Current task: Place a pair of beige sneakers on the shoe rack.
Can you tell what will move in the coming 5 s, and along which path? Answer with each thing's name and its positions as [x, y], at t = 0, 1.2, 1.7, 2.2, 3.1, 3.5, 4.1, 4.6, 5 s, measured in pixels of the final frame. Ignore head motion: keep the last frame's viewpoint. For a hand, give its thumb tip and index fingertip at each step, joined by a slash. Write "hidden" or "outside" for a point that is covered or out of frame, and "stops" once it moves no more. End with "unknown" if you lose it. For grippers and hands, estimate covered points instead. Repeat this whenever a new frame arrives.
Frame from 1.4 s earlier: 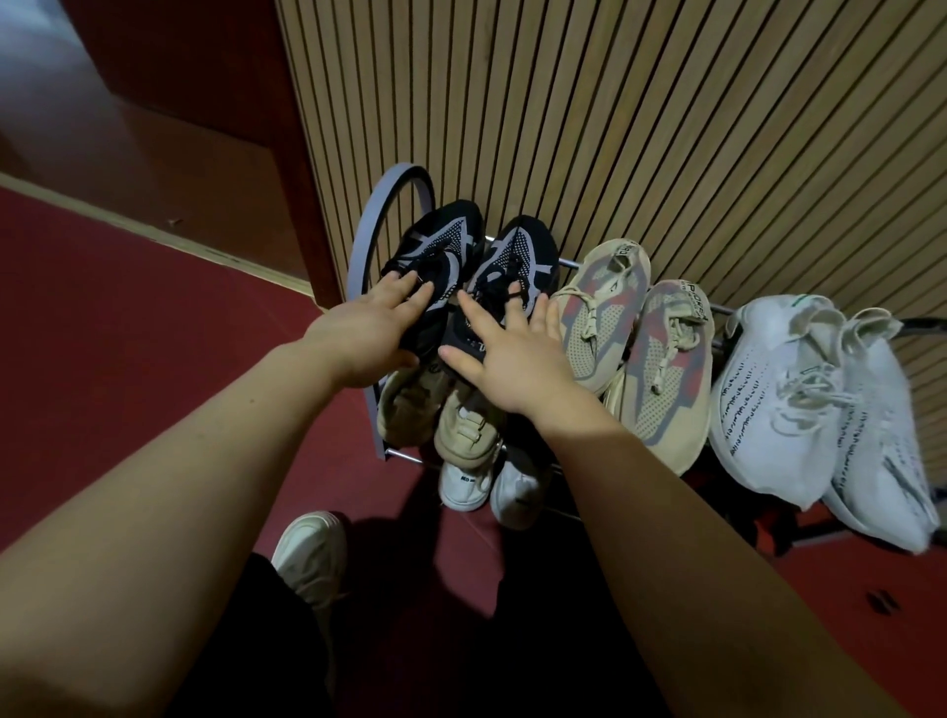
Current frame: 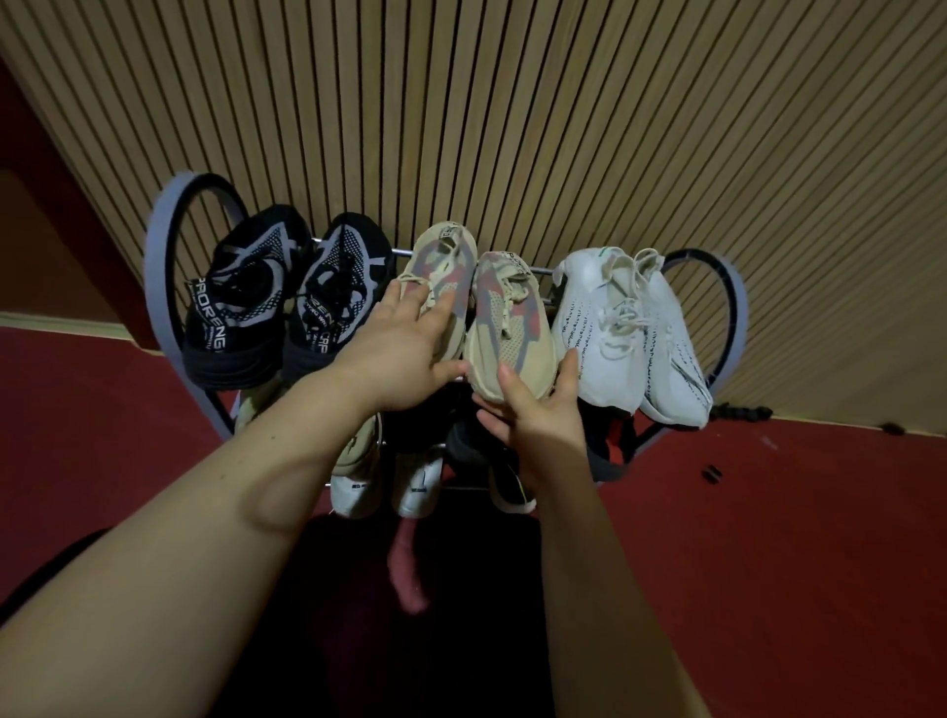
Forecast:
beige sneaker with grey and pink panels: [511, 326] [418, 257] [386, 279] [303, 238] [320, 254] [316, 257] [332, 262] [370, 272] [371, 269]
beige sneaker with grey and pink panels: [436, 284] [436, 284] [436, 284] [384, 277] [384, 288] [414, 277] [483, 261] [467, 276] [470, 273]
left hand: [469, 359]/[448, 277] [405, 318]/[369, 186] [397, 326]/[356, 205] [336, 283]/[264, 198] [347, 291]/[296, 214] [341, 294]/[290, 220] [360, 302]/[306, 223] [409, 306]/[350, 238] [410, 302]/[351, 235]
right hand: [497, 370]/[566, 343] [503, 183]/[517, 179] [445, 202]/[453, 177] [367, 293]/[439, 244] [390, 282]/[444, 228] [409, 301]/[468, 233] [513, 291]/[464, 249] [463, 282]/[484, 261] [416, 321]/[490, 250]

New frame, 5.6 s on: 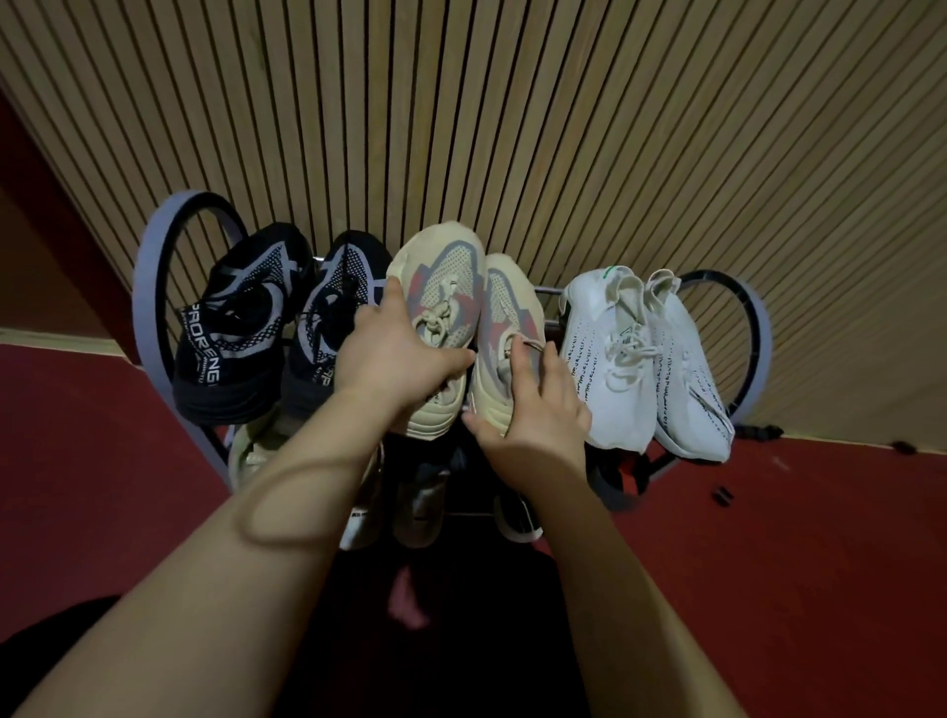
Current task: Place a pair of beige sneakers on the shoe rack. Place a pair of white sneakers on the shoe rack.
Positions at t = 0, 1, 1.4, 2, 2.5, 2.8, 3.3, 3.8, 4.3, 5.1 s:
beige sneaker with grey and pink panels: [436, 318] [443, 343] [447, 336] [443, 334] [452, 329] [450, 312] [448, 315] [458, 320] stops
beige sneaker with grey and pink panels: [507, 333] [521, 345] [522, 332] [518, 332] [526, 332] [524, 327] [522, 320] [530, 330] [542, 335] [542, 335]
left hand: [474, 351]/[400, 282] [481, 378]/[422, 272] [464, 429]/[436, 317] [444, 425]/[419, 333] [456, 432]/[480, 324] [469, 397]/[476, 321] [457, 398]/[465, 333] [457, 403]/[457, 325] [463, 402]/[459, 329] [482, 389]/[465, 320]
right hand: [466, 405]/[517, 329] [482, 422]/[531, 335] [496, 409]/[521, 333] [491, 420]/[504, 328] [495, 421]/[513, 338] [500, 425]/[511, 343] [493, 410]/[497, 333] [483, 419]/[482, 342] [485, 388]/[494, 333] [569, 390]/[619, 339]

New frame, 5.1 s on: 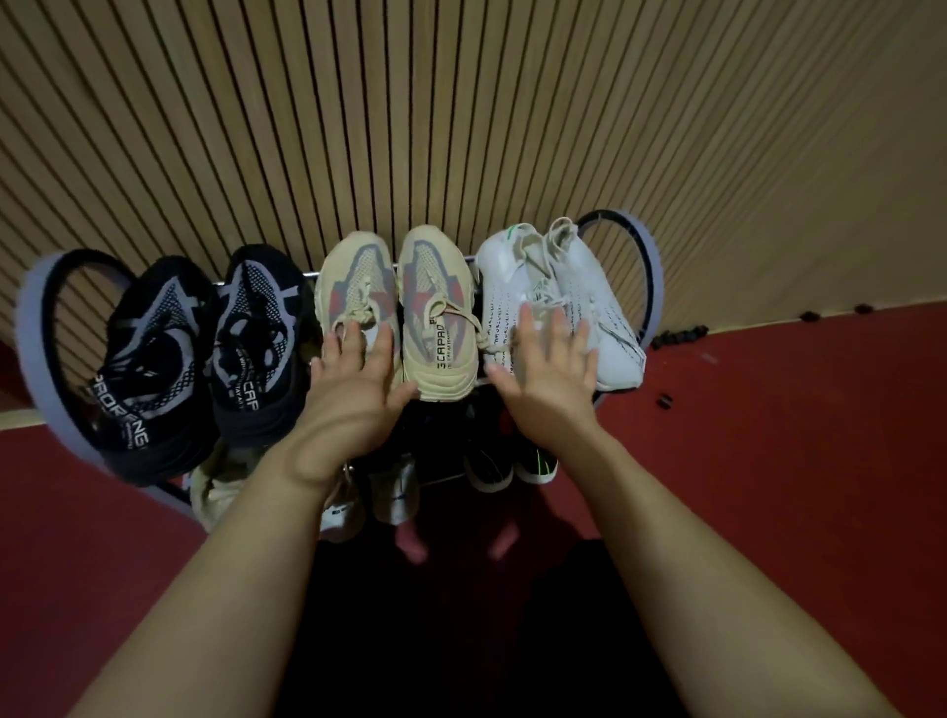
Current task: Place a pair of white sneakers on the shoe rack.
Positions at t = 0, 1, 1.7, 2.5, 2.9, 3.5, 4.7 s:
white knit sneaker: [518, 293] [536, 305] [564, 299] [596, 336] [640, 350] [726, 392] [614, 361]
white knit sneaker: [595, 303] [595, 303] [595, 303] [595, 303] [595, 303] [597, 310] [463, 290]
left hand: [411, 378]/[381, 316] [480, 381]/[434, 319] [500, 332]/[579, 190] [581, 431]/[574, 295] [643, 426]/[589, 302] [631, 369]/[564, 324] [498, 289]/[464, 220]
right hand: [491, 360]/[526, 301] [557, 347]/[635, 314] [682, 276]/[683, 241] [659, 317]/[667, 290] [656, 373]/[712, 329] [734, 424]/[804, 392] [632, 387]/[675, 334]

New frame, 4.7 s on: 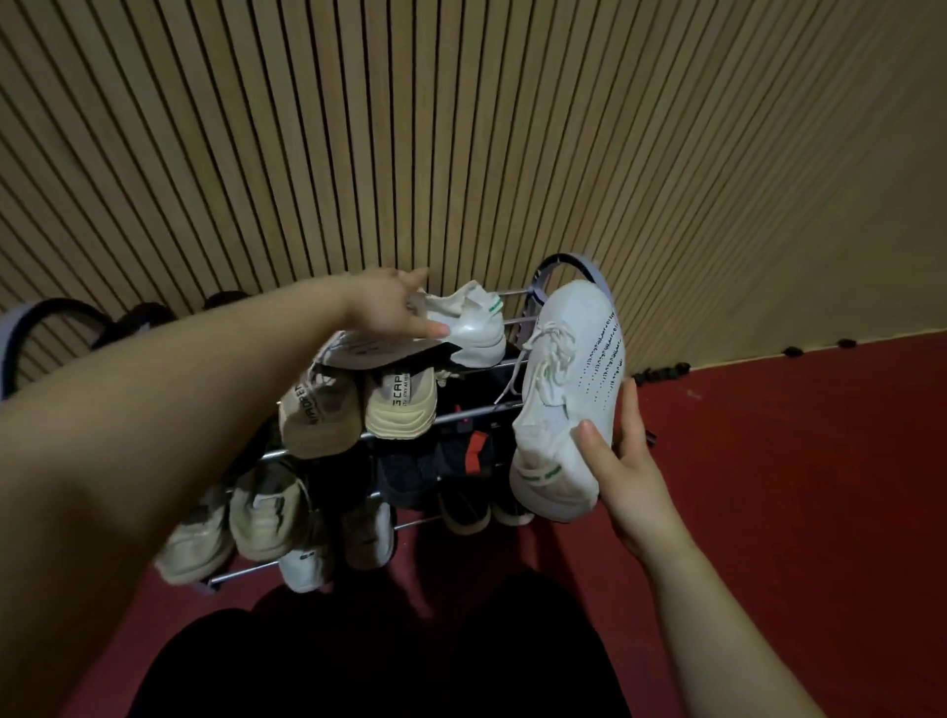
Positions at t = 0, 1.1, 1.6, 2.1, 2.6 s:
white knit sneaker: [567, 397] [637, 421] [603, 376] [557, 375] [560, 380]
white knit sneaker: [422, 330] [494, 369] [487, 339] [485, 347] [486, 348]
left hand: [448, 329]/[421, 266] [475, 467]/[523, 390] [525, 433]/[530, 353] [512, 438]/[494, 345] [515, 440]/[502, 348]
right hand: [576, 421]/[620, 369] [652, 457]/[700, 402] [628, 402]/[663, 340] [572, 371]/[578, 351] [556, 478]/[594, 392]

